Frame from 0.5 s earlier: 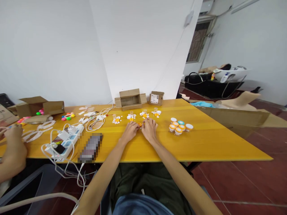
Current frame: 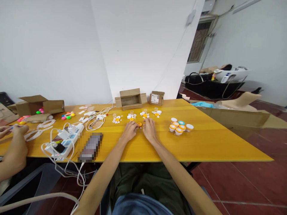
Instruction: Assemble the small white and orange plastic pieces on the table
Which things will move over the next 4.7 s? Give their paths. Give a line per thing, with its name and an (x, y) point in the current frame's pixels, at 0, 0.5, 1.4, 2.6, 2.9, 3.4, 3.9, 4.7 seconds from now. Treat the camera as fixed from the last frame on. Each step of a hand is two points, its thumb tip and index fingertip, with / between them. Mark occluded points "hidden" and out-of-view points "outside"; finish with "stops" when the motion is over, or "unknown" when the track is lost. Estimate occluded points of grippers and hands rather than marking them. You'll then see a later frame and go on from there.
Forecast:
left hand: (137, 128)/(139, 128) (137, 128)/(138, 127) (134, 129)/(136, 126) (133, 127)/(136, 123) (134, 126)/(137, 122) (131, 127)/(134, 126) (132, 128)/(136, 126) (135, 130)/(138, 127)
right hand: (145, 125)/(141, 122) (143, 125)/(142, 119) (139, 124)/(137, 121) (138, 125)/(134, 125) (139, 125)/(134, 124) (137, 127)/(133, 128) (137, 129)/(132, 129) (139, 126)/(135, 127)

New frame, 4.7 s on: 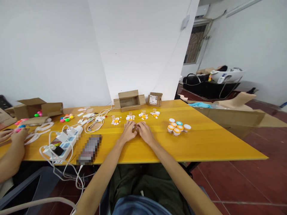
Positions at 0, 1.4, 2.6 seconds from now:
right hand: (138, 127)/(134, 128) (141, 128)/(136, 129) (140, 122)/(141, 120)

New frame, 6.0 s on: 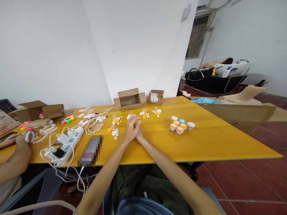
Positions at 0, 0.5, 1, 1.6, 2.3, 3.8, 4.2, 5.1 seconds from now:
white and orange spinning top toy: (173, 127) (173, 127) (173, 127) (157, 126) (140, 125) stops
left hand: (139, 122)/(141, 120) (130, 124)/(131, 123) (135, 130)/(137, 129) (138, 127)/(140, 126) (139, 129)/(139, 127) (139, 124)/(139, 125) (139, 124)/(139, 125) (137, 122)/(137, 126)
right hand: (129, 123)/(127, 125) (142, 124)/(141, 123) (152, 124)/(149, 121) (169, 130)/(164, 126) (137, 126)/(139, 126) (138, 127)/(141, 126) stops

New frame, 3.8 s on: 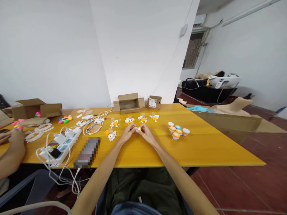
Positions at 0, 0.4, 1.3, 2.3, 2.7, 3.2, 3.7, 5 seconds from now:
left hand: (137, 128)/(137, 129) (137, 128)/(137, 129) (135, 125)/(135, 130) (137, 126)/(135, 131) (137, 127)/(136, 130) (138, 128)/(137, 128) (136, 125)/(134, 130) (125, 130)/(125, 123)

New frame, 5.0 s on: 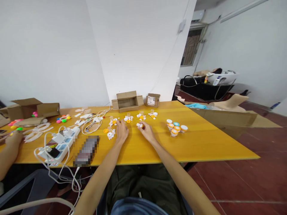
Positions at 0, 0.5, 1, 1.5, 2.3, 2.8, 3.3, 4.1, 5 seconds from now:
white and orange spinning top toy: (140, 125) (139, 125) (137, 128) (137, 128) (137, 129) (137, 128) (137, 129) (134, 126) (136, 127)
left hand: (124, 128)/(124, 122) (125, 126)/(123, 118) (136, 128)/(137, 128) (136, 128)/(138, 129) (136, 128)/(138, 130) (136, 128)/(138, 129) (136, 128)/(138, 129) (136, 126)/(135, 126) (139, 128)/(138, 126)
right hand: (138, 128)/(136, 124) (136, 128)/(136, 124) (134, 130)/(134, 127) (134, 131)/(134, 128) (134, 132)/(134, 129) (134, 132)/(134, 130) (134, 132)/(135, 130) (140, 125)/(139, 123) (137, 125)/(137, 130)

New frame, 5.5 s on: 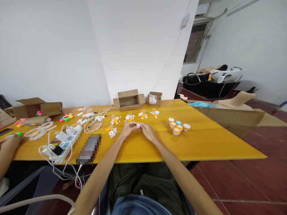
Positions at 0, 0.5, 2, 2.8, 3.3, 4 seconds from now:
left hand: (140, 127)/(140, 124) (140, 127)/(141, 124) (134, 126)/(137, 125) (139, 124)/(138, 123) stops
right hand: (139, 124)/(140, 130) (138, 123)/(140, 130) (139, 122)/(139, 127) (137, 123)/(135, 126) (138, 122)/(140, 129) (138, 122)/(140, 130)

